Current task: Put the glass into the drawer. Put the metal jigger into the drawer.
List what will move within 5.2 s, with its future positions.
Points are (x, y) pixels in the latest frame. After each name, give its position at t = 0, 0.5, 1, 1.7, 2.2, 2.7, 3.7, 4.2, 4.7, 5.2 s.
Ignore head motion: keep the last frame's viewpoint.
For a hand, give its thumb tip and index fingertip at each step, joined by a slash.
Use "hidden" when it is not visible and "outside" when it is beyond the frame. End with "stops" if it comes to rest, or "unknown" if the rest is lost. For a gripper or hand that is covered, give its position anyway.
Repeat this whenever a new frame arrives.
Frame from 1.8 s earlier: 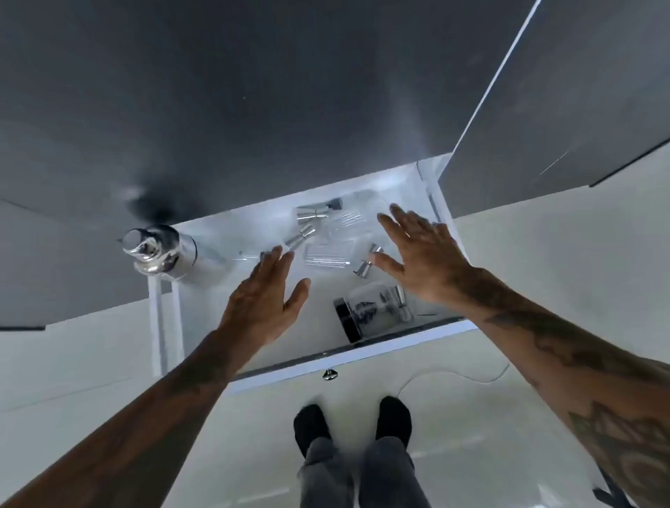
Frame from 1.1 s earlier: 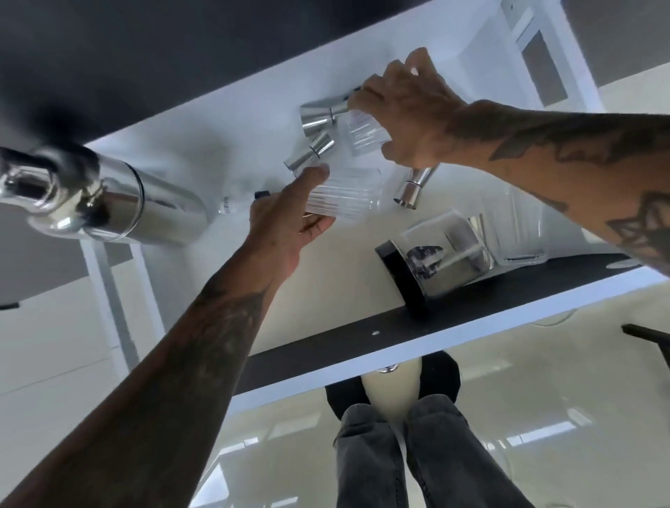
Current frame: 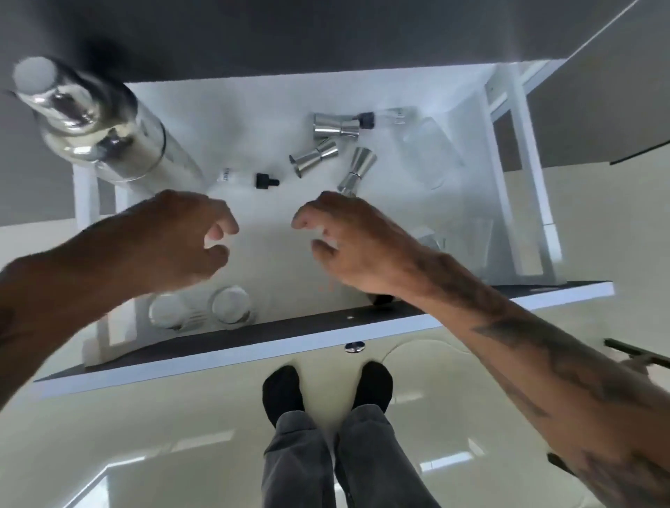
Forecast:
ribbed clear glass with sticker: (429, 152) (457, 166) (413, 164) (148, 239) (169, 244) (167, 247) (162, 255) stops
ribbed clear glass: (470, 245) (492, 231) (489, 210) (223, 248) (222, 244) (223, 246) stops
steel jigger: (314, 158) (314, 158) (314, 158) (314, 158) (314, 158) (321, 149) (283, 297) (286, 304) (281, 304) (281, 304)
steel jigger: (357, 171) (357, 171) (357, 171) (357, 171) (357, 171) (344, 167) (314, 286) (315, 297) (314, 302) (314, 302)
steel jigger: (336, 127) (336, 127) (336, 127) (336, 127) (336, 127) (336, 127) (336, 127) (336, 127) (327, 132) (316, 138)
left hand: (224, 258)/(235, 239) (490, 128)/(447, 151) (430, 148)/(417, 150) (178, 270)/(143, 211) (195, 265)/(162, 225) (305, 169)/(296, 139) (265, 309)/(268, 296) (272, 298)/(280, 295) (343, 147)/(354, 122) (331, 136)/(330, 136)
right hand: (314, 240)/(295, 218) (460, 254)/(483, 256) (468, 227)/(502, 231) (229, 260)/(217, 215) (197, 268)/(206, 213) (359, 176)/(339, 153) (318, 294)/(306, 274) (326, 304)/(298, 289) (397, 134)/(390, 106) (449, 222)/(453, 223)

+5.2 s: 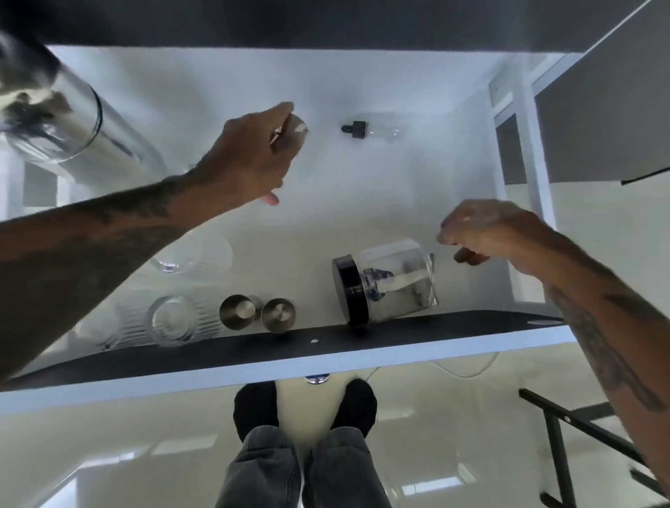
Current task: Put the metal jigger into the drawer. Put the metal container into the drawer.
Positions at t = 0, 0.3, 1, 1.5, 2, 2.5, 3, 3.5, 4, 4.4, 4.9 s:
steel jigger: (290, 130) (249, 207) (245, 286) stops
steel jigger: (430, 280) (425, 279) (274, 281) stops
clear jar with black lid: (382, 283) (382, 283) (382, 283) (382, 283) (400, 270) (388, 288) (378, 292) (378, 292) (378, 292) (378, 292) (366, 291)
labelled dropper bottle: (214, 177) (214, 177) (214, 177) (214, 177) (214, 177) (214, 177) (230, 182) (235, 180) (245, 253) (237, 249) (237, 249)
clear dropper bottle: (373, 130) (373, 130) (373, 130) (373, 130) (373, 130) (373, 130) (349, 151) (320, 178) (264, 254) stops
left hand: (306, 129)/(307, 129) (253, 220)/(249, 188) (223, 283)/(251, 262) (323, 222)/(315, 226) (373, 254)/(353, 213) (373, 268)/(356, 269) (208, 191)/(216, 170) (241, 212)/(250, 182) (238, 268)/(257, 235) (215, 261)/(249, 210) (329, 283)/(320, 294)
right hand: (439, 236)/(445, 237) (404, 259)/(424, 256) (289, 294)/(256, 252) (445, 218)/(451, 225) (416, 262)/(406, 241) (399, 272)/(393, 257) (363, 146)/(345, 116) (313, 171)/(307, 167) (267, 258)/(258, 244) (310, 223)/(280, 207) (381, 296)/(375, 267)

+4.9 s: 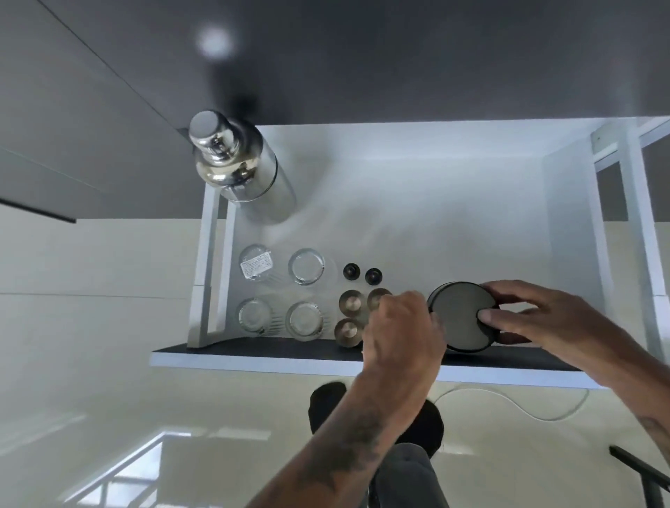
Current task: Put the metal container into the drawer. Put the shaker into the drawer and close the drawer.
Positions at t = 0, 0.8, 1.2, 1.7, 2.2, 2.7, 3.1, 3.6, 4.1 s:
steel cocktail shaker: (240, 166) (239, 170) (326, 205) (321, 226) (313, 217) (313, 217) (313, 217) (313, 217) hidden
white drawer with dark front: (419, 246) (419, 246) (419, 246) (419, 246) (419, 246) (401, 251) (403, 248) (410, 215) (404, 174)
left hand: (434, 306)/(422, 315) (266, 203)/(230, 175) (274, 206)/(280, 181) (269, 214)/(276, 201) (245, 217)/(252, 210) (269, 360)/(289, 365) (278, 341)/(291, 349) (280, 269)/(293, 281) (290, 185)/(292, 199)
right hand: (479, 323)/(474, 297) (206, 130)/(214, 113) (386, 198)/(386, 189) (373, 225)/(373, 206) (422, 214)/(425, 199) (604, 379)/(581, 370) (598, 342)/(574, 329) (596, 265)/(577, 264) (576, 176)/(559, 183)

